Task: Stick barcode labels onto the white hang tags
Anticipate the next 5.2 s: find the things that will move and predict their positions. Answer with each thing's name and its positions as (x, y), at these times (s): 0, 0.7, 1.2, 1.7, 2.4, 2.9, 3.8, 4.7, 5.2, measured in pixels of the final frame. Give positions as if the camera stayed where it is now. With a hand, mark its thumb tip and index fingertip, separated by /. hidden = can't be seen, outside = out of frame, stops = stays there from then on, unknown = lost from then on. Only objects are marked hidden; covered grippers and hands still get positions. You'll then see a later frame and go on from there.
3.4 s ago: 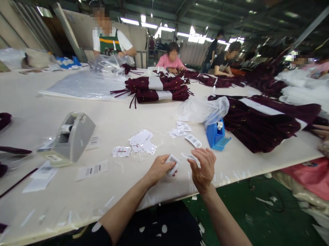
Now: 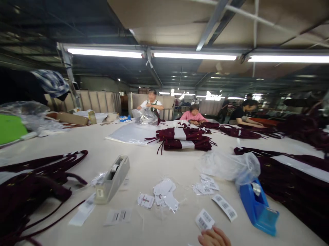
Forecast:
single barcode label: hidden outside outside outside outside outside (219, 241) (214, 204) (209, 209)
white hang tag: hidden hidden hidden hidden hidden hidden (166, 184) (197, 232) (198, 230)

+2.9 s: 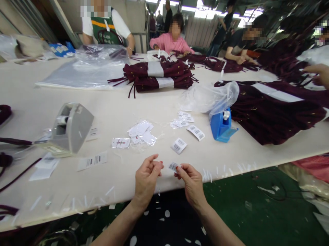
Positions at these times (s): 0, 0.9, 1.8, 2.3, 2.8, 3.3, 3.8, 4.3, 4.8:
single barcode label: (174, 167) (189, 158) (189, 137) (183, 141) (183, 142) (177, 150) (175, 157) (166, 168) (165, 168)
white hang tag: hidden (140, 128) (170, 161) (171, 158) (167, 165) (162, 168) (166, 168) (163, 168) (163, 168)
left hand: (160, 161)/(158, 155) (144, 123)/(138, 124) (171, 166)/(169, 171) (168, 158)/(168, 160) (163, 163)/(159, 170) (153, 164)/(151, 160) (154, 171)/(160, 170) (156, 173)/(160, 170) (156, 173)/(161, 171)
right hand: (182, 168)/(180, 169) (191, 166)/(193, 160) (178, 156)/(188, 143) (172, 161)/(184, 147) (176, 158)/(184, 146) (172, 165)/(181, 151) (179, 160)/(179, 161) (168, 166)/(172, 170) (168, 166)/(172, 169)

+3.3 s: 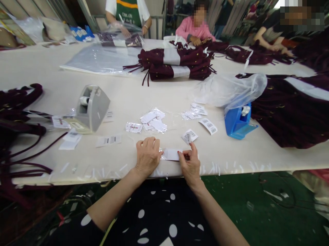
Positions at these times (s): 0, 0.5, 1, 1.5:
single barcode label: (187, 139) (184, 146) (174, 155) (174, 155)
left hand: (162, 150)/(161, 146) (163, 156)/(168, 156) (164, 158)/(168, 156) (165, 158)/(169, 157)
right hand: (181, 153)/(191, 141) (189, 149)/(188, 149) (177, 153)/(180, 157) (176, 153)/(180, 157)

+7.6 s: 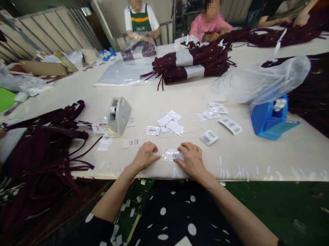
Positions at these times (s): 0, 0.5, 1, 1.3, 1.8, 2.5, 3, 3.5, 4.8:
single barcode label: (175, 155) (174, 156) (164, 157) (139, 160) (112, 156) hidden hidden hidden hidden
white hang tag: (172, 154) (174, 155) (172, 154) (143, 158) (115, 154) (155, 122) (214, 104) hidden hidden
left hand: (158, 156)/(157, 153) (158, 155)/(158, 156) (147, 154)/(147, 159) (121, 153)/(122, 157) (101, 154)/(100, 160) (146, 114)/(146, 118) (211, 90)/(209, 94) (169, 124)/(164, 119) (187, 154)/(184, 161)
right hand: (176, 158)/(178, 150) (177, 158)/(178, 151) (176, 156)/(178, 149) (170, 154)/(171, 150) (176, 156)/(175, 153) (193, 158)/(191, 155) (202, 158)/(199, 154) (202, 159)/(199, 154) (197, 146)/(197, 149)

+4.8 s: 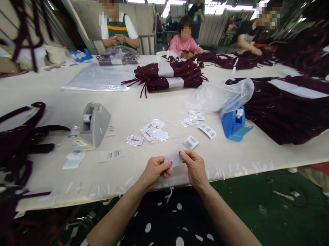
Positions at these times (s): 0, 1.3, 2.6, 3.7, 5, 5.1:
small sheet of barcode labels: (191, 143) (191, 143) (183, 151) (186, 170) (193, 141) (193, 141)
white hang tag: (174, 159) (178, 162) (181, 163) stops
left hand: (173, 162)/(170, 169) (170, 161)/(165, 166) (176, 161)/(174, 152) (191, 169)/(188, 175) (199, 159)/(196, 167) (201, 165)/(196, 169)
right hand: (181, 153)/(181, 155) (187, 157)/(186, 162) (187, 159)/(191, 153) (192, 168)/(186, 170) (196, 175)/(201, 161) (195, 179)/(200, 161)

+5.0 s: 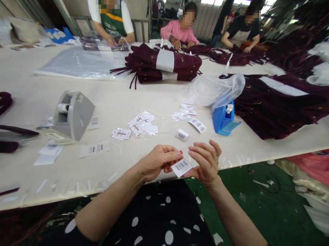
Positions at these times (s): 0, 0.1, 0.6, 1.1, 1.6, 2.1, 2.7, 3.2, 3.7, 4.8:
single barcode label: (181, 167) (179, 171) (171, 160) (172, 155) (165, 154) (163, 155) (161, 155) (166, 155) (166, 155) (165, 158)
left hand: (185, 155)/(181, 162) (186, 160)/(182, 165) (170, 152)/(168, 155) (167, 151)/(169, 151) (161, 150)/(162, 151) (160, 152)/(160, 152) (159, 151)/(159, 152) (163, 152)/(163, 152) (161, 152)/(163, 153) (158, 165)/(161, 162)
right hand: (182, 171)/(187, 156) (180, 175)/(186, 156) (184, 163)/(180, 153) (175, 159)/(177, 160) (179, 167)/(181, 161) (192, 172)/(191, 173) (201, 173)/(198, 173) (203, 171)/(197, 171) (200, 166)/(203, 157) (168, 156)/(171, 158)

